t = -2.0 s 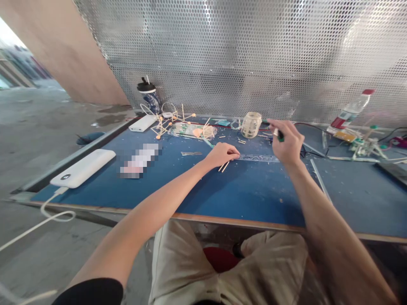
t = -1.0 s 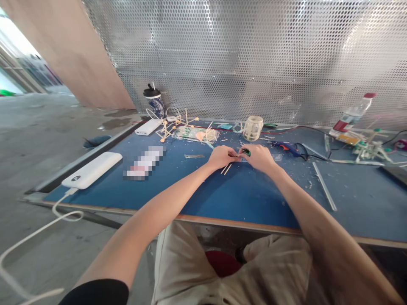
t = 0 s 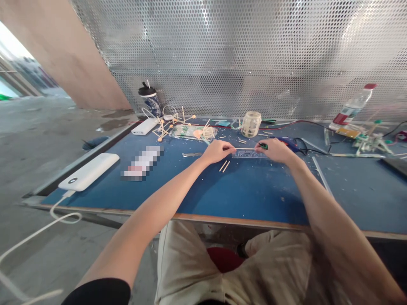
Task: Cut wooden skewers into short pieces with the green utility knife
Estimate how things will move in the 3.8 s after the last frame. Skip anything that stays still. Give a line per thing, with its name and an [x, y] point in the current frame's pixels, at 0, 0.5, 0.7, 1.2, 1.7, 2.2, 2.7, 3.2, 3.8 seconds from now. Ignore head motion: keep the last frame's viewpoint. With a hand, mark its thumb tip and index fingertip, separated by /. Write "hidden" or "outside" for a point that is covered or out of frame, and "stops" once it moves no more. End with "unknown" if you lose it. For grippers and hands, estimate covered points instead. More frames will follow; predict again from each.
green utility knife: [263, 147] [264, 138] [267, 134] [263, 132] [259, 139] [253, 140] [254, 141] stops
long wooden skewer: [245, 149] [228, 121] [222, 118] [231, 129] [243, 142] [244, 144] stops
left hand: [237, 150]/[236, 153] [212, 122]/[214, 124] [210, 121]/[209, 122] [230, 127]/[234, 127] [245, 142]/[250, 147] [245, 144]/[246, 151] [245, 145]/[245, 154] stops
right hand: [256, 148]/[257, 149] [256, 143]/[260, 134] [262, 138]/[262, 129] [260, 135]/[259, 125] [251, 141]/[249, 126] [247, 145]/[245, 128] [248, 145]/[244, 130] stops

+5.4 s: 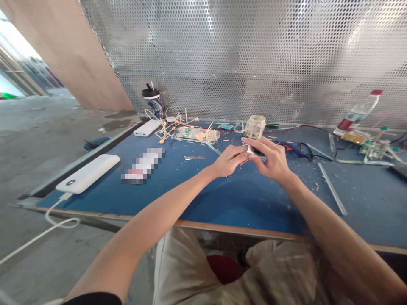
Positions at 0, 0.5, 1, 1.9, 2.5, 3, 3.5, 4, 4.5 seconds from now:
long wooden skewer: [246, 153] hidden hidden hidden [254, 149] [253, 149] [254, 150] [252, 149] [249, 145]
left hand: [252, 153]/[242, 163] [252, 154]/[242, 164] [251, 152]/[241, 164] [253, 153]/[254, 153] [255, 153]/[257, 151] [255, 154]/[256, 154] [255, 154]/[256, 156] [253, 153]/[257, 153] [249, 149]/[249, 148]
right hand: [249, 155]/[244, 140] [249, 155]/[243, 143] [249, 155]/[242, 145] [254, 151]/[249, 135] [254, 150]/[251, 139] [255, 150]/[251, 140] [254, 150]/[251, 140] [253, 149]/[251, 139] [252, 147]/[249, 142]

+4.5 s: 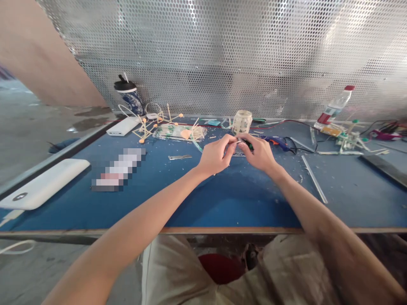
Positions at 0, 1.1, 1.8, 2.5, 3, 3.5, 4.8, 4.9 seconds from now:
green utility knife: [248, 144] [252, 138] [254, 144] [247, 153] stops
long wooden skewer: [236, 142] [230, 145] [229, 148] hidden hidden hidden hidden hidden
left hand: [236, 146]/[237, 145] [231, 145]/[225, 150] [232, 149]/[228, 150] [244, 167]/[230, 158] [241, 161]/[228, 160] [242, 160]/[228, 161] [243, 163]/[230, 159] [243, 163]/[231, 159]
right hand: [239, 144]/[236, 139] [242, 142]/[245, 135] [244, 142]/[249, 145] [239, 153]/[245, 154] [240, 152]/[246, 154] [241, 150]/[247, 153] [237, 154]/[246, 155] [237, 154]/[245, 155]

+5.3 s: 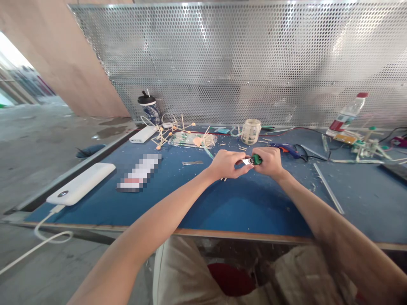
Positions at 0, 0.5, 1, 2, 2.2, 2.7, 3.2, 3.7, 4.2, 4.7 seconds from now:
green utility knife: [256, 159] [256, 160] [256, 160] [256, 158] [254, 154] [267, 141] [273, 157] [259, 164] [257, 168] [257, 169]
long wooden skewer: hidden hidden hidden hidden [244, 154] [241, 161] [238, 167] stops
left hand: [253, 167]/[242, 165] [252, 167]/[244, 164] [251, 167]/[245, 163] [250, 161]/[241, 164] [248, 156]/[238, 160] [243, 155]/[244, 157] [242, 173]/[242, 174] [245, 181]/[242, 178] stops
right hand: [248, 160]/[255, 161] [249, 160]/[254, 162] [249, 160]/[254, 162] [250, 159]/[254, 161] [250, 157]/[254, 158] [261, 144]/[264, 136] [270, 144]/[268, 165] [252, 170]/[255, 167] [250, 176]/[256, 172] [252, 174]/[254, 168]

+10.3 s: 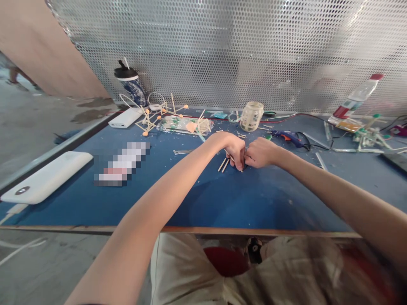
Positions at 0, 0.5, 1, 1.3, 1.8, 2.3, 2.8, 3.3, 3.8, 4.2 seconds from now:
green utility knife: [251, 155] [254, 156] [253, 156] [262, 145] [247, 184] [248, 188] [249, 192] [248, 192] [247, 191] [254, 187]
long wooden skewer: [234, 161] [234, 160] [237, 168] [225, 184] [213, 180] [214, 185] stops
left hand: [240, 172]/[241, 170] [239, 173]/[242, 170] [242, 177]/[241, 179] [232, 191]/[231, 195] [221, 185]/[222, 189] [224, 191]/[225, 198] [226, 197]/[228, 203] stops
right hand: [244, 159]/[251, 161] [243, 163]/[250, 157] [246, 156]/[252, 161] [247, 147]/[252, 147] [243, 190]/[242, 185] unknown

